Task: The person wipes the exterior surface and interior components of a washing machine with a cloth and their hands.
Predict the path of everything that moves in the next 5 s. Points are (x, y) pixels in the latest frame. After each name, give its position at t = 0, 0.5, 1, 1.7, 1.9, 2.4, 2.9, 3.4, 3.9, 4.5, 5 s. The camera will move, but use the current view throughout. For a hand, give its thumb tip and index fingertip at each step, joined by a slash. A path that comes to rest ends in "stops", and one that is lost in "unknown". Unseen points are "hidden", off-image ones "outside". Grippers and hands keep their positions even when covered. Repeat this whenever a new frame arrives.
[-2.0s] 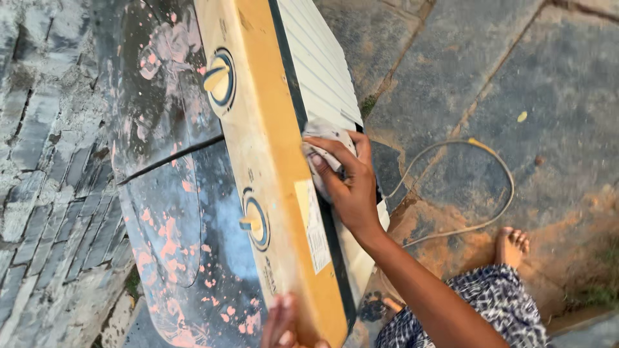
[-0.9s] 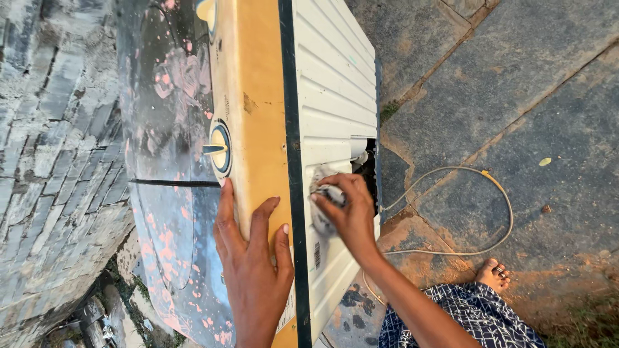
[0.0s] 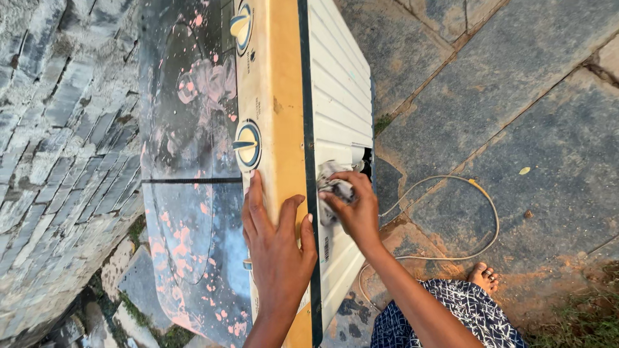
grey-white cleaning cloth: (332, 189) (335, 222) (343, 214) (344, 213) (353, 210) (348, 212) (345, 218) (349, 220) (364, 212) (347, 233) (366, 223)
right hand: (322, 195)/(335, 177) (331, 237)/(330, 226) (335, 233)/(334, 217) (335, 227)/(333, 216) (347, 215)/(347, 207) (341, 226)/(339, 214) (337, 234)/(336, 220) (343, 231)/(340, 219) (359, 210)/(355, 195) (340, 254)/(339, 231) (361, 220)/(363, 210)

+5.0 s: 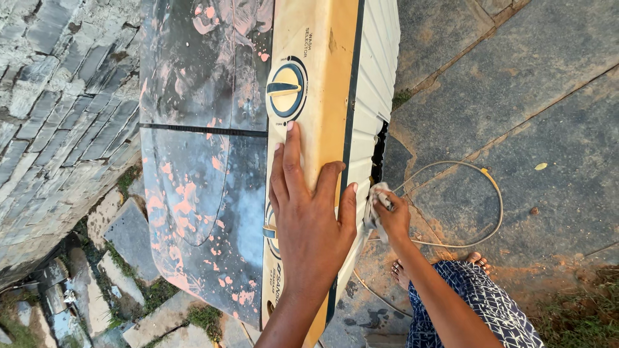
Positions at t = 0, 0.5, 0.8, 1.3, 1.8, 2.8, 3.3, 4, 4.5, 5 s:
grey-white cleaning cloth: (378, 205) (380, 196) (371, 216) (366, 222) (367, 156) (368, 78) (341, 175) (346, 149) (353, 201) (388, 134)
left hand: (349, 190)/(335, 169) (359, 191)/(345, 171) (346, 187)/(333, 167) (341, 185)/(335, 165) (341, 174)/(331, 129) (309, 145)/(303, 107) (248, 150)/(247, 132) (220, 145)/(249, 116) (301, 115)/(282, 112) (304, 174)/(284, 174)
right hand: (374, 201)/(377, 191) (376, 192)/(382, 187) (361, 231)/(363, 216) (357, 230)/(357, 216) (352, 179)/(352, 148) (366, 110)/(351, 79) (338, 192)/(332, 183) (336, 178)/(323, 158) (359, 222)/(337, 212) (388, 157)/(401, 98)

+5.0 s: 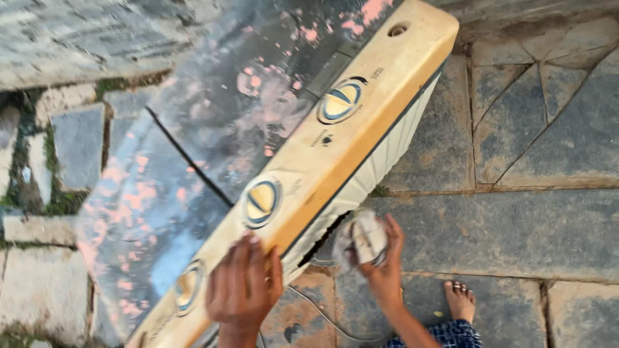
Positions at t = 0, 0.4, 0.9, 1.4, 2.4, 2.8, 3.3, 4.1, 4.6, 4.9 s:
grey-white cleaning cloth: (361, 239) (402, 220) (395, 207) (400, 215) (399, 230) (401, 202) (351, 197) (324, 168) (358, 176) (328, 156)
left hand: (270, 245)/(253, 238) (298, 275)/(285, 280) (399, 230)/(383, 214) (382, 228)/(387, 225) (374, 219)/(381, 215) (354, 223)/(335, 214) (289, 239)/(272, 235) (280, 235)/(270, 228) (281, 239)/(275, 230) (281, 236)/(276, 228)
right hand: (350, 257)/(386, 217) (401, 225)/(404, 203) (395, 193)/(396, 185) (401, 198)/(393, 194) (393, 212)/(377, 215) (412, 195)/(400, 176) (348, 201)/(345, 203) (312, 178)/(300, 163) (353, 184)/(332, 175) (317, 161)/(293, 152)

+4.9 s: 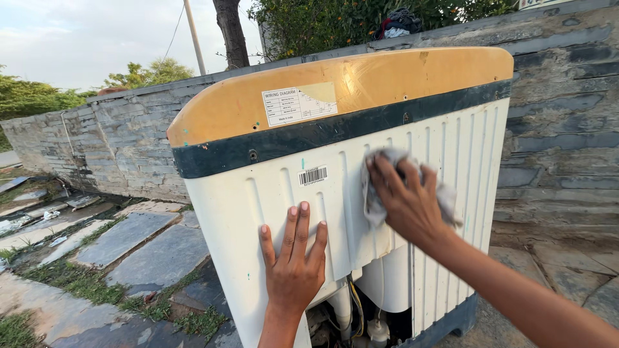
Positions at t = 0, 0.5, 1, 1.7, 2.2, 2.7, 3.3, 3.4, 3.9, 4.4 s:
grey-white cleaning cloth: (397, 189) (409, 256) (396, 259) (399, 257) (409, 261) (397, 252) (416, 258) (419, 215) (428, 267) (410, 275)
left hand: (320, 243)/(323, 227) (320, 244)/(325, 224) (325, 250)/(331, 228) stops
right hand: (382, 197)/(373, 166) (394, 281)/(376, 250) (380, 268)/(372, 230) (377, 272)/(378, 247) (396, 262)/(400, 249) (378, 262)/(380, 236) (406, 265)/(406, 250) (406, 224)/(402, 210) (407, 275)/(394, 267) (394, 282)/(390, 261)

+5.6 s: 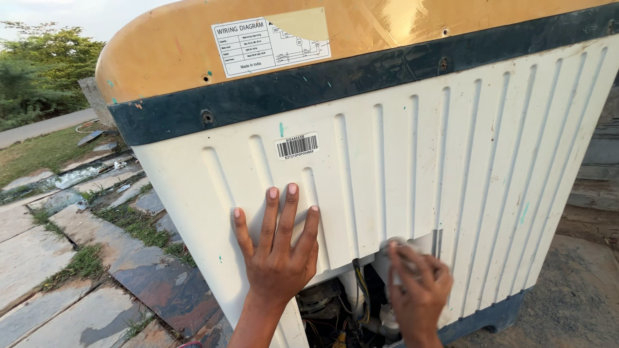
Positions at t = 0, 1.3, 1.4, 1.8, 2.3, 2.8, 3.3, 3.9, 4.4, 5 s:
grey-white cleaning cloth: (406, 263) (383, 231) (379, 253) (403, 255) (391, 178) (400, 268) (333, 162) (373, 172) (376, 172) (384, 208)
left hand: (311, 228)/(315, 208) (308, 229)/(315, 204) (311, 229)/(314, 202) (283, 218)/(280, 186) (279, 213)/(280, 188) (277, 210)/(281, 190) (271, 212)/(278, 193) (270, 209)/(278, 194) (269, 207)/(276, 194) (269, 216)/(278, 195)
right hand: (390, 268)/(390, 252) (363, 224)/(367, 211) (364, 254)/(361, 240) (380, 260)/(381, 248) (352, 171)/(350, 152) (369, 275)/(361, 260) (306, 169)/(301, 141) (326, 178)/(317, 164) (326, 178)/(312, 165) (335, 211)/(329, 199)

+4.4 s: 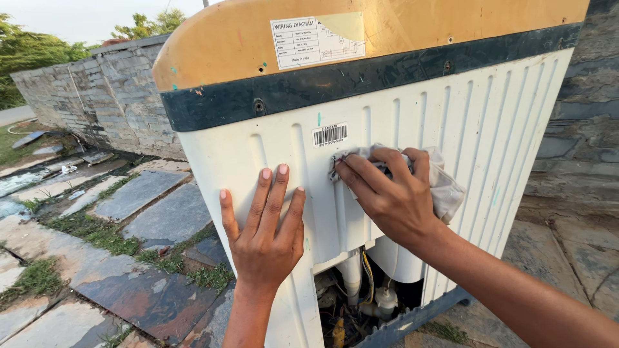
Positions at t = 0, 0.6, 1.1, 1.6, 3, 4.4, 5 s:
grey-white cleaning cloth: (401, 176) (402, 210) (383, 288) (356, 175) (356, 273) (351, 187) (351, 140)
left hand: (296, 208)/(304, 195) (295, 216)/(305, 197) (287, 218)/(293, 195) (274, 210)/(276, 192) (232, 249)/(223, 203) (238, 254)/(235, 202) (265, 248)/(257, 204)
right hand: (352, 181)/(342, 168) (354, 213)/(349, 201) (364, 298)/(349, 281) (320, 177)/(310, 153) (306, 281)/(297, 264) (292, 195)/(286, 189) (289, 151)/(283, 146)

